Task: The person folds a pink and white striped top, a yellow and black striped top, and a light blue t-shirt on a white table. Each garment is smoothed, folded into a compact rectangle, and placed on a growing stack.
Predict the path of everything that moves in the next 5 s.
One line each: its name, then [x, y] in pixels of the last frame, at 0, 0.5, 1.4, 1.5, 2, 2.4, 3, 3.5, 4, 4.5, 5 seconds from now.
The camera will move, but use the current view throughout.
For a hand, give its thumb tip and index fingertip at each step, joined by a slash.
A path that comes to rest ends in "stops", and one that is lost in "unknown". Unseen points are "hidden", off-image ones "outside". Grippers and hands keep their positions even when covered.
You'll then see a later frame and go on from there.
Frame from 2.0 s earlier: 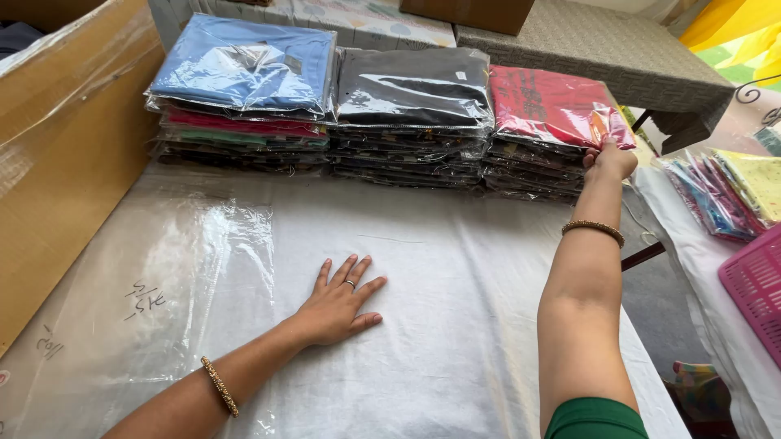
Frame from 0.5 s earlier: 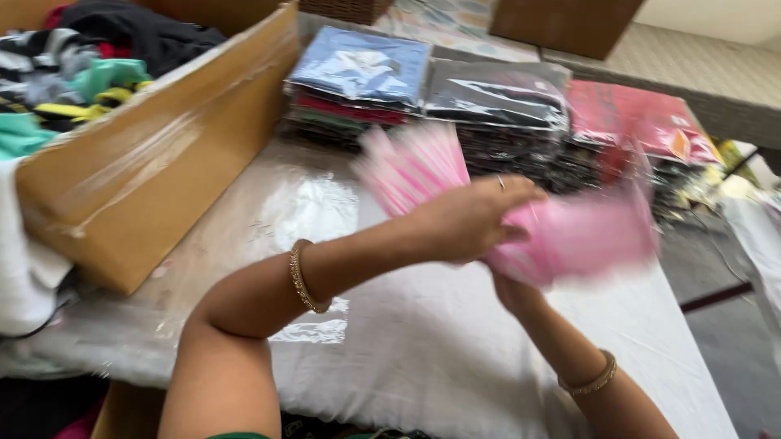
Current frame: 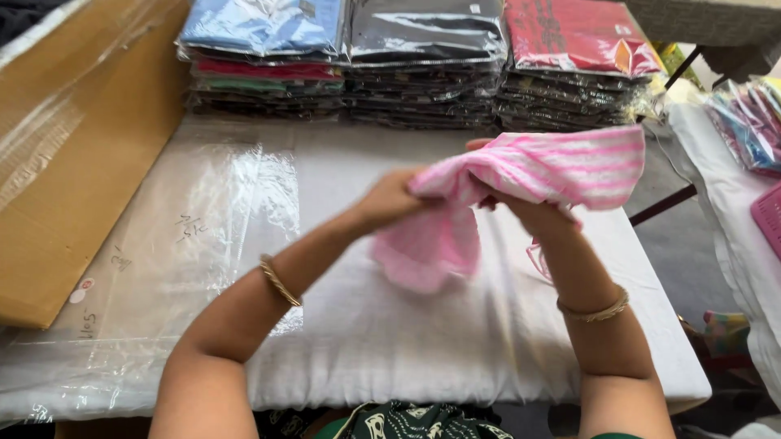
pink and white striped top: [494, 189] [380, 199] [468, 164] [442, 162] [430, 126] [385, 255] [397, 264] [480, 185] [459, 138] [398, 191] [401, 151]
left hand: [442, 205]/[445, 183] [347, 193]/[347, 170] [322, 118]/[319, 103] [305, 101]/[295, 89] [305, 65]/[301, 62] [315, 276]/[357, 221] [361, 163]/[353, 152] [479, 127]/[496, 85] [400, 176]/[407, 156] [313, 263]/[325, 236] [292, 130]/[298, 123]
right hand: [492, 167]/[485, 152] [478, 211]/[472, 211] [614, 152]/[616, 140] [648, 155]/[661, 147] [586, 142]/[590, 139] [587, 241]/[557, 204] [432, 167]/[438, 149] [605, 42]/[603, 37] [399, 50]/[407, 57] [423, 240]/[411, 219] [527, 149]/[521, 139]

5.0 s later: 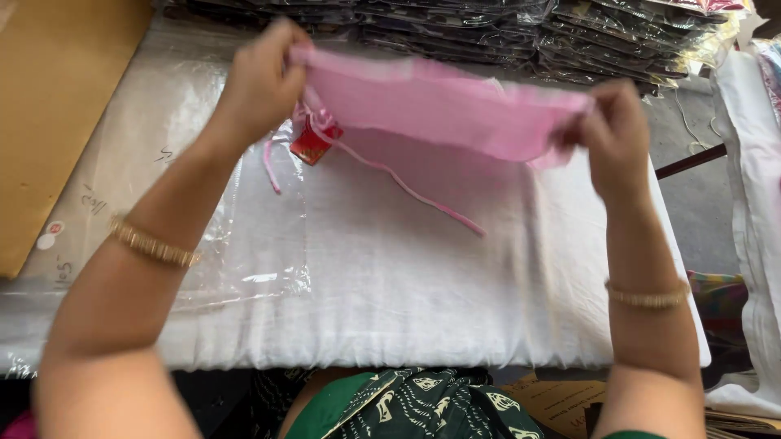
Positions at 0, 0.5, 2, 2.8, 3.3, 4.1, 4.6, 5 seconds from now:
pink and white striped top: [433, 107] [482, 25] [412, 173] [409, 169] [413, 172] [406, 175] [410, 181] [408, 188]
right hand: [575, 120]/[571, 107] [641, 40]/[646, 26] [498, 210]/[495, 204] [445, 265]/[425, 218] [525, 190]/[527, 158] [450, 92]/[427, 75] [491, 138]/[486, 123] [495, 164]/[488, 143]

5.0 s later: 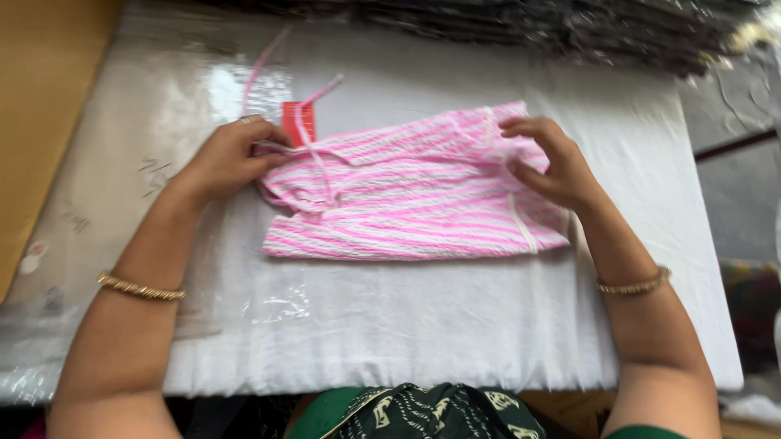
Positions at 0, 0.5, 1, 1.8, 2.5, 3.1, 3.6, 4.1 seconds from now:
pink and white striped top: [415, 189] [411, 198] [409, 199] [415, 196] [438, 168] [440, 167] [440, 178] [435, 174]
left hand: [280, 159]/[288, 143] [275, 159]/[283, 155] [277, 181]/[290, 172] [289, 159]/[288, 148] [328, 96]/[328, 85] [394, 183]/[396, 123] [389, 186]/[385, 131] [391, 179]/[380, 126]
right hand: [510, 161]/[504, 139] [504, 176]/[495, 172] [496, 191]/[487, 183] [509, 158]/[507, 151] [549, 141]/[564, 120] [538, 138]/[541, 124] [518, 206]/[520, 197] [465, 170]/[469, 127]

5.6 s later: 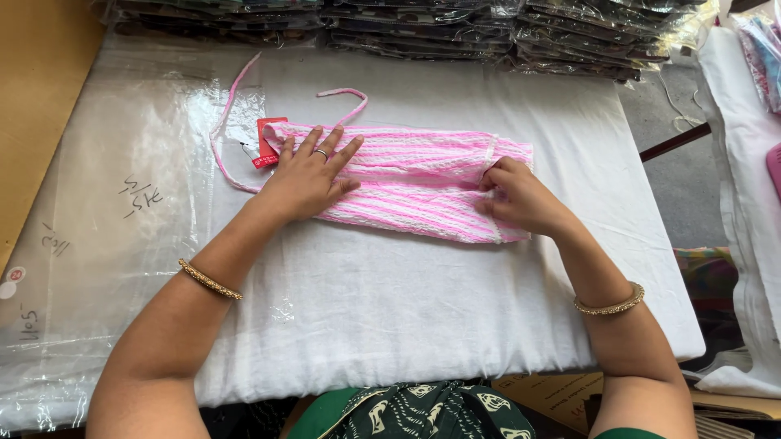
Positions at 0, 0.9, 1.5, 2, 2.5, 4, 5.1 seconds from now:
pink and white striped top: [403, 180] [404, 176] [397, 162] [398, 166] [404, 168] [369, 169] [375, 175]
left hand: [359, 184]/[358, 136] [388, 205]/[398, 156] [462, 236]/[479, 191] [457, 229]/[459, 198] [429, 175]/[424, 135] [434, 238]/[436, 215] [456, 214]/[460, 205]
right hand: [476, 209]/[478, 189] [499, 161]/[497, 150] [484, 126]/[479, 115] [487, 177]/[475, 169] [452, 160]/[464, 127] [427, 134]/[417, 159] [459, 166]/[439, 147]

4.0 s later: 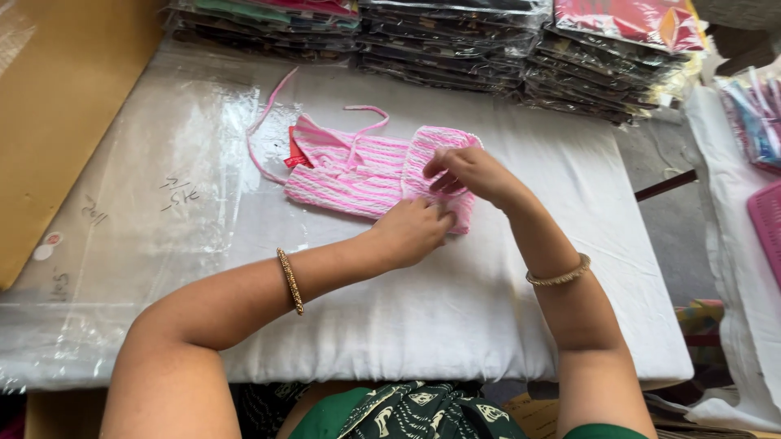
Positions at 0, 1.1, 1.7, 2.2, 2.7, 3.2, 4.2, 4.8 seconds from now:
pink and white striped top: [388, 176] [393, 182] [392, 178] [394, 178] [422, 186] [416, 184] [419, 181] [420, 179]
left hand: [445, 243]/[448, 222] [466, 222]/[471, 215] [348, 176]/[341, 159] [358, 183]/[339, 169] [375, 227]/[397, 219] [396, 195]/[397, 167] [391, 231]/[405, 218] [391, 215]/[394, 202]
right hand: [444, 147]/[433, 170] [471, 180]/[453, 161] [389, 130]/[388, 120] [393, 136]/[387, 115] [468, 230]/[465, 220] [441, 202]/[435, 169] [457, 217]/[449, 196] [468, 211]/[464, 198]

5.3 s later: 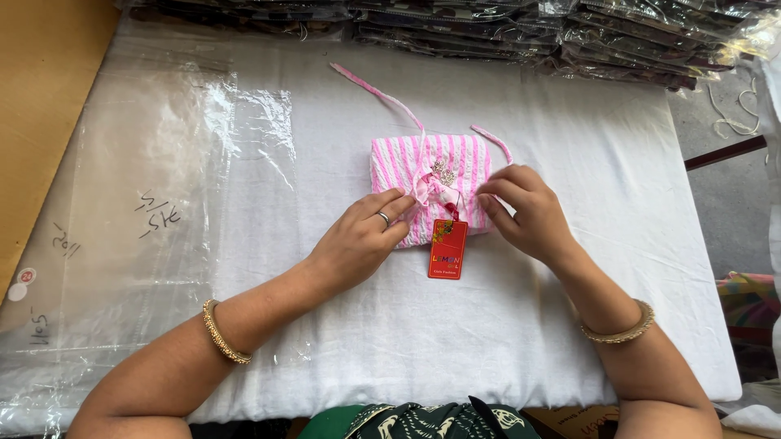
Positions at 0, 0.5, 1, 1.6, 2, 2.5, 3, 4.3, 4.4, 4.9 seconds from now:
left hand: [392, 232]/[400, 224] [393, 243]/[409, 223] [395, 242]/[412, 221] [394, 244]/[424, 222] [395, 238]/[429, 217] [442, 229]/[463, 208] [426, 230]/[440, 194] [433, 258]/[461, 193] [433, 261]/[459, 194] [402, 269]/[413, 198]
right hand: [475, 205]/[476, 197] [450, 190]/[433, 168] [515, 206]/[509, 200] [521, 220]/[511, 206] [548, 267]/[528, 246] [511, 275]/[495, 257] [505, 313]/[492, 306] [457, 314]/[446, 313] [441, 313]/[431, 309] [448, 147]/[456, 142]

